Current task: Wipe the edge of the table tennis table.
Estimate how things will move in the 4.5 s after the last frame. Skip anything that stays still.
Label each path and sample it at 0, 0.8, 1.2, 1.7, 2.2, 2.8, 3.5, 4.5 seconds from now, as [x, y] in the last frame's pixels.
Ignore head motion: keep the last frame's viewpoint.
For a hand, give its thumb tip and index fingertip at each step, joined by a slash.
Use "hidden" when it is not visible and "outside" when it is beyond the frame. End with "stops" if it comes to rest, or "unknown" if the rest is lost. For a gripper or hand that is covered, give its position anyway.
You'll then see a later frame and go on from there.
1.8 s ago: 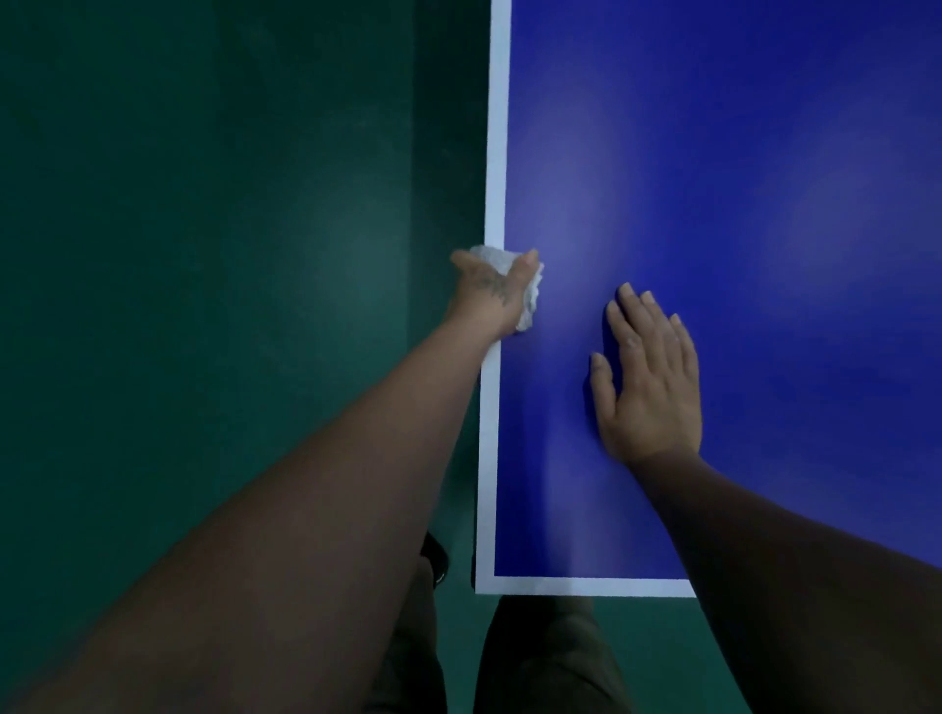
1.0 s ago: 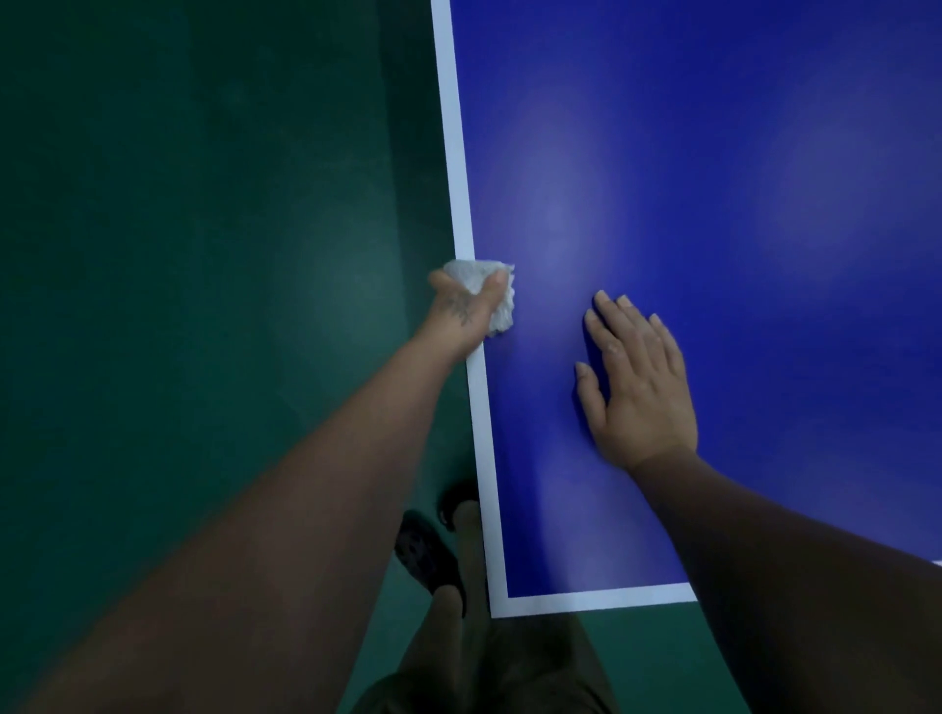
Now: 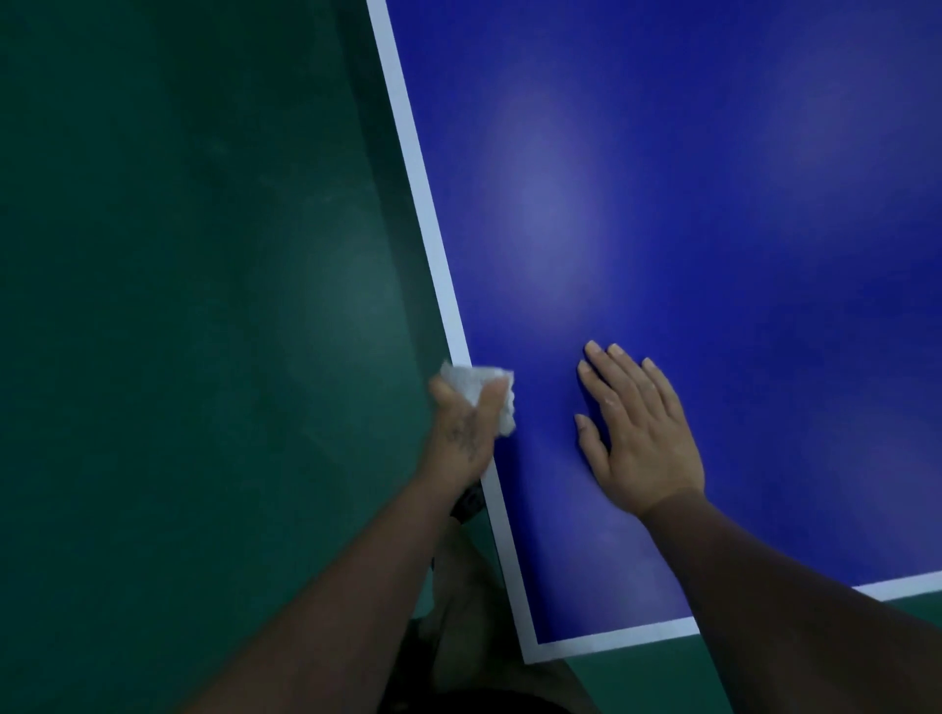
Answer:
white wiping cloth: [483, 395] [481, 370] [454, 249] [426, 129] [400, 13] [414, 77] [412, 65] outside
left hand: [507, 369]/[481, 389] [498, 341]/[451, 351] [469, 212]/[415, 240] [435, 89]/[398, 130] outside/[373, 21] [426, 22]/[397, 87] [424, 11]/[399, 71] outside
right hand: [588, 408]/[593, 357] [587, 407]/[593, 357] [529, 280]/[534, 242] [491, 121]/[526, 70] [496, 127]/[527, 78] [495, 128]/[527, 79] [496, 124]/[528, 82] outside

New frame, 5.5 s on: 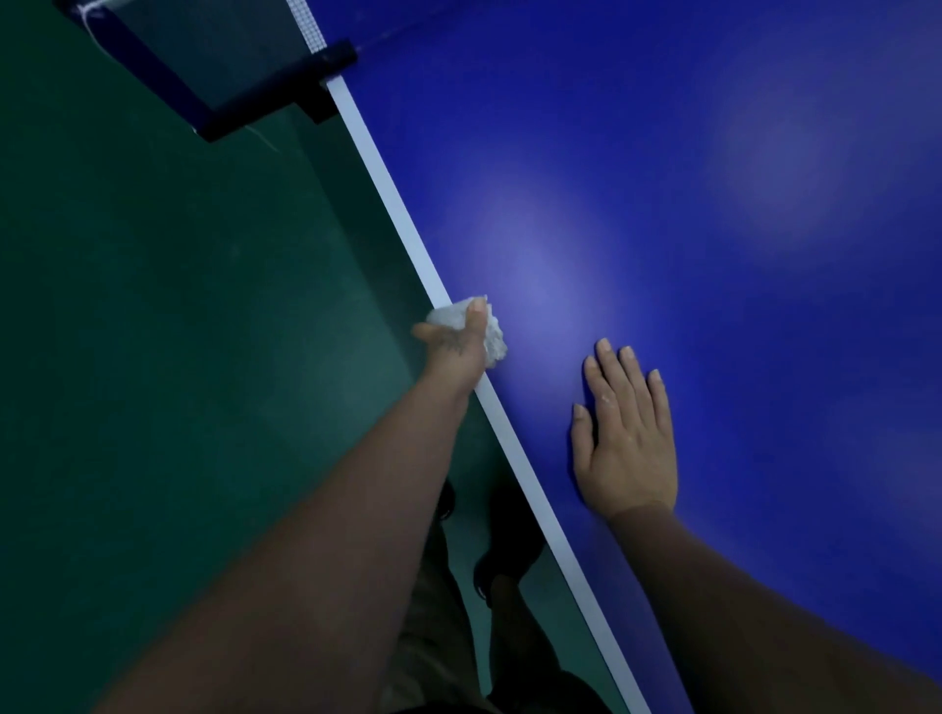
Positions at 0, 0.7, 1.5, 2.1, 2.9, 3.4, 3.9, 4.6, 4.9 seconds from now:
white wiping cloth: [471, 327] [446, 267] [377, 121] [333, 142] [206, 255] [35, 126] outside [291, 1] [308, 23]
left hand: [481, 306]/[478, 327] [456, 235]/[425, 262] [368, 78]/[355, 127] [322, 123]/[333, 135] [207, 213]/[195, 239] [19, 68]/[30, 125] outside outside/[295, 27] outside/[295, 17]
right hand: [590, 402]/[601, 357] [502, 219]/[510, 190] [471, 143]/[490, 108] [470, 144]/[491, 111] [382, 156]/[410, 110] outside outside outside outside

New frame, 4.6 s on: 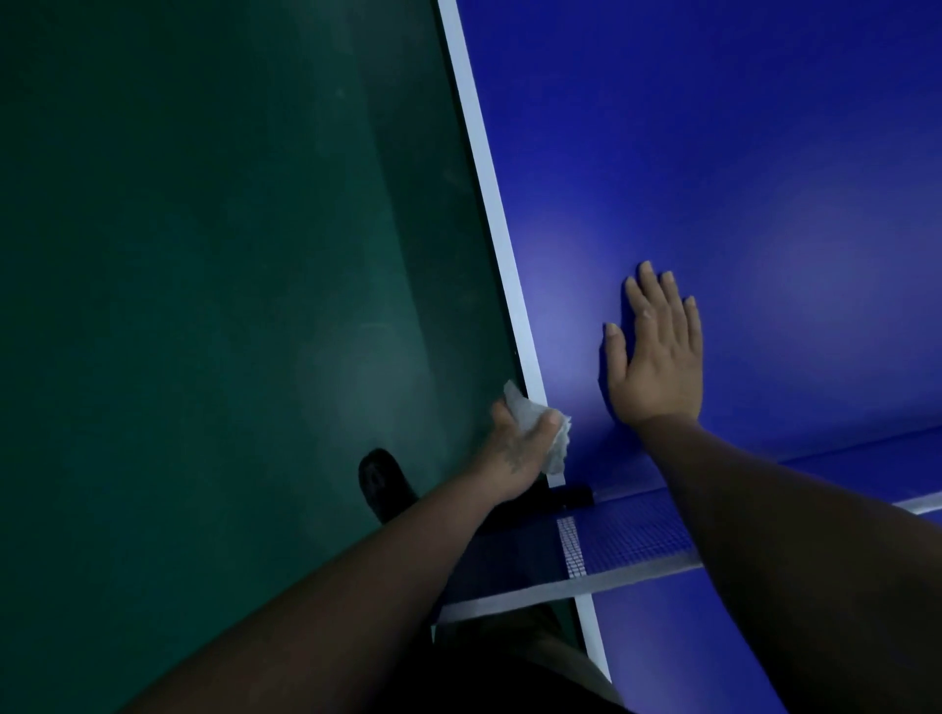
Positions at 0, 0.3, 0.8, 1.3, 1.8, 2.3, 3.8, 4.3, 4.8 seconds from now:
white wiping cloth: [539, 427] [539, 422] [514, 301] [537, 370] [508, 248] [506, 235] [470, 66] outside outside
left hand: [567, 406]/[517, 399] [567, 401]/[515, 375] [533, 262]/[489, 269] [551, 344]/[492, 319] [527, 219]/[505, 248] [523, 210]/[506, 237] [487, 20]/[450, 60] outside outside
right hand: [621, 323]/[643, 279] [623, 324]/[642, 280] [622, 321]/[641, 277] [622, 320]/[641, 277] [619, 321]/[640, 276] [622, 319]/[641, 275] [513, 28]/outside [513, 28]/outside [514, 36]/outside

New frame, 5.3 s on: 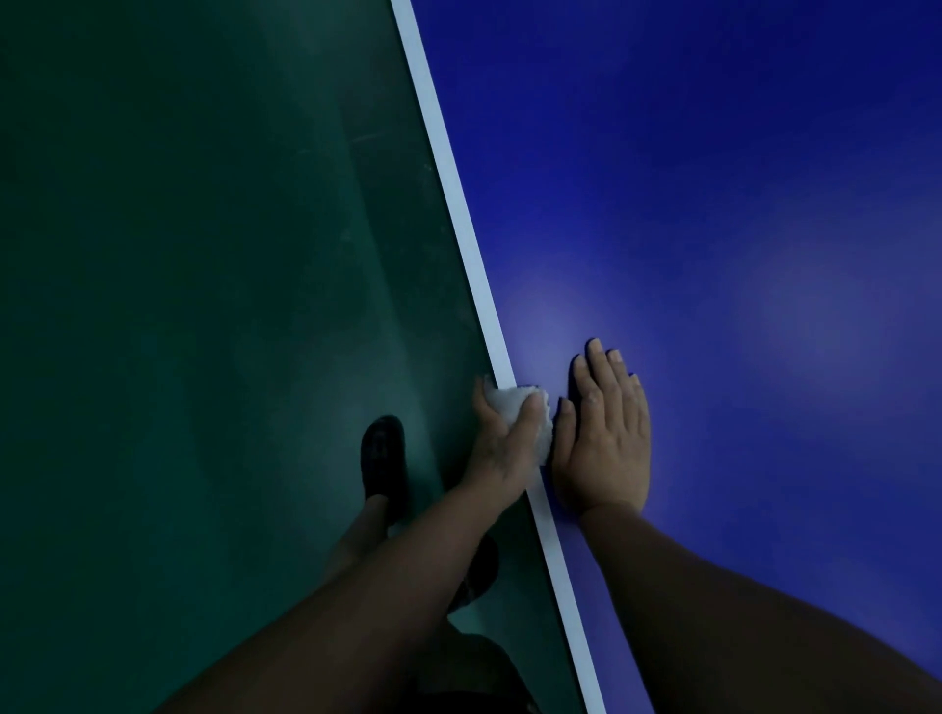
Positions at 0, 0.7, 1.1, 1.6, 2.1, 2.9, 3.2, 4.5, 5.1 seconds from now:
white wiping cloth: [520, 420] [515, 401] [480, 247] [455, 162] [424, 49] [439, 113] outside [424, 62] outside
left hand: [540, 393]/[493, 380] [537, 371]/[500, 377] [494, 218]/[478, 245] [468, 121]/[437, 157] [433, 0]/[410, 50] [445, 61]/[418, 99] outside [445, 5]/[399, 44] outside
right hand: [575, 397]/[593, 355] [575, 397]/[591, 356] [574, 397]/[589, 358] [505, 116]/[512, 78] [511, 85]/[531, 42] [513, 92]/[533, 48] [512, 94]/[532, 47] [516, 76]/[529, 46] outside

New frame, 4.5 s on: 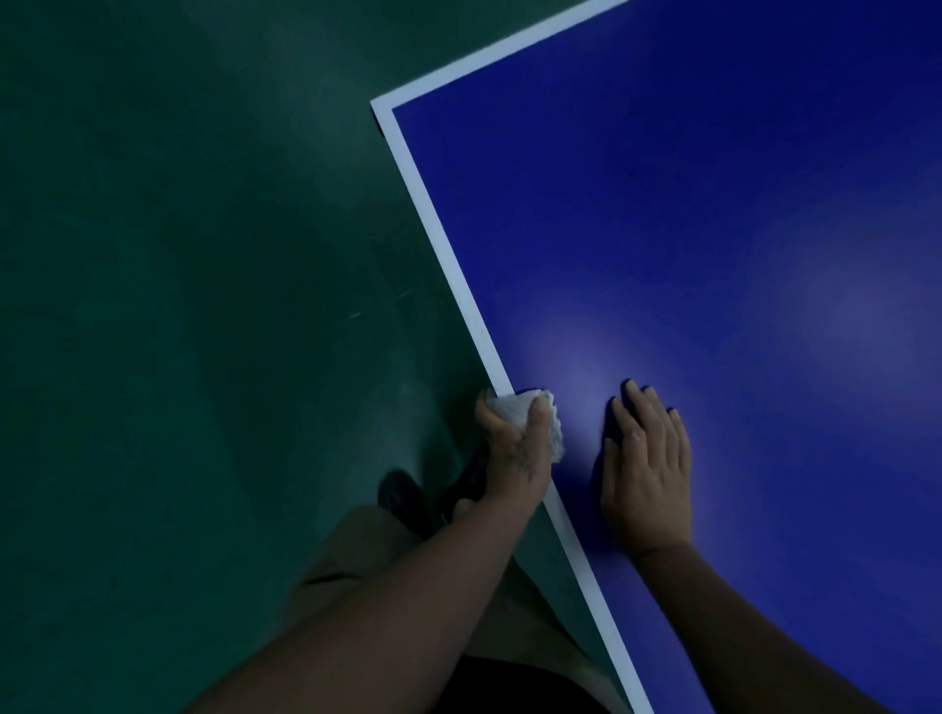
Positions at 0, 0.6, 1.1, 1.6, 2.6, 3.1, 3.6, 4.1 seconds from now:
white wiping cloth: [527, 423] [474, 297] [412, 161] [398, 127] [481, 80] [508, 71] [435, 106] [491, 89]
left hand: [547, 391]/[493, 382] [482, 269]/[450, 279] [416, 128]/[392, 150] [408, 94]/[385, 107] [505, 68]/[493, 61] [536, 62]/[515, 54] [457, 92]/[454, 81] [520, 74]/[504, 73]
right hand: [619, 434]/[625, 397] [525, 211]/[537, 178] [500, 132]/[532, 96] [505, 139]/[533, 101] [502, 142]/[534, 100] [513, 127]/[539, 91] [531, 115]/[573, 109] [534, 121]/[573, 120]

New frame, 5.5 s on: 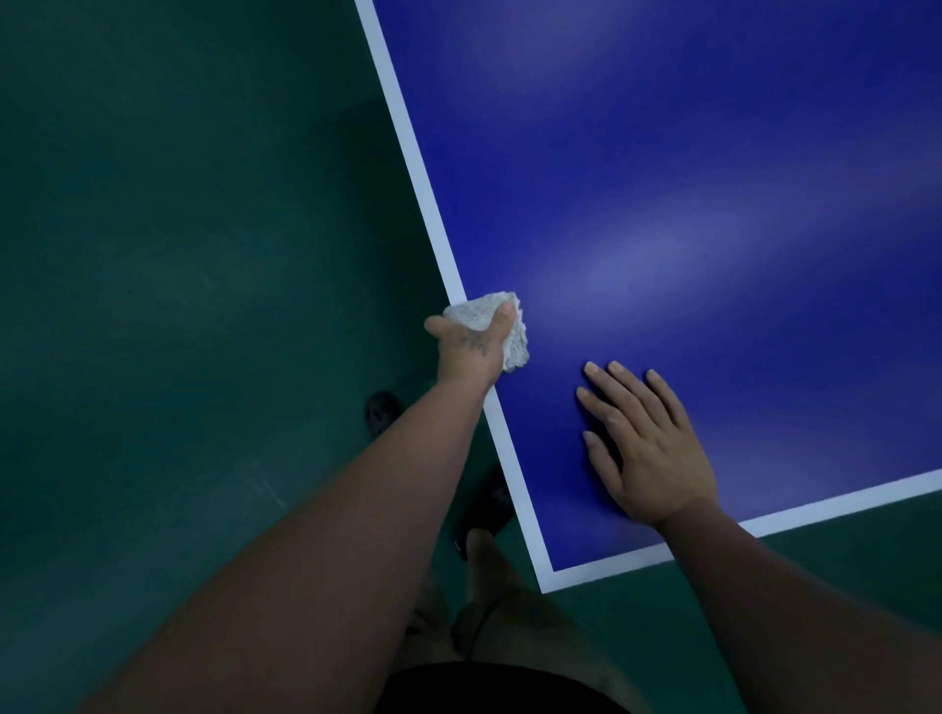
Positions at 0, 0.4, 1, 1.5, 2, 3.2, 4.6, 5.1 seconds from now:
white wiping cloth: [490, 327] [492, 335] [487, 321] [443, 178] [411, 71] outside outside outside
left hand: [508, 299]/[461, 318] [507, 313]/[463, 330] [503, 293]/[457, 322] [464, 144]/[420, 186] [425, 29]/[385, 82] outside/[357, 8] outside outside
right hand: [592, 427]/[587, 383] [593, 423]/[589, 382] [575, 378]/[575, 353] [483, 117]/[496, 81] [472, 84]/[487, 46] [472, 91]/[487, 50] outside outside

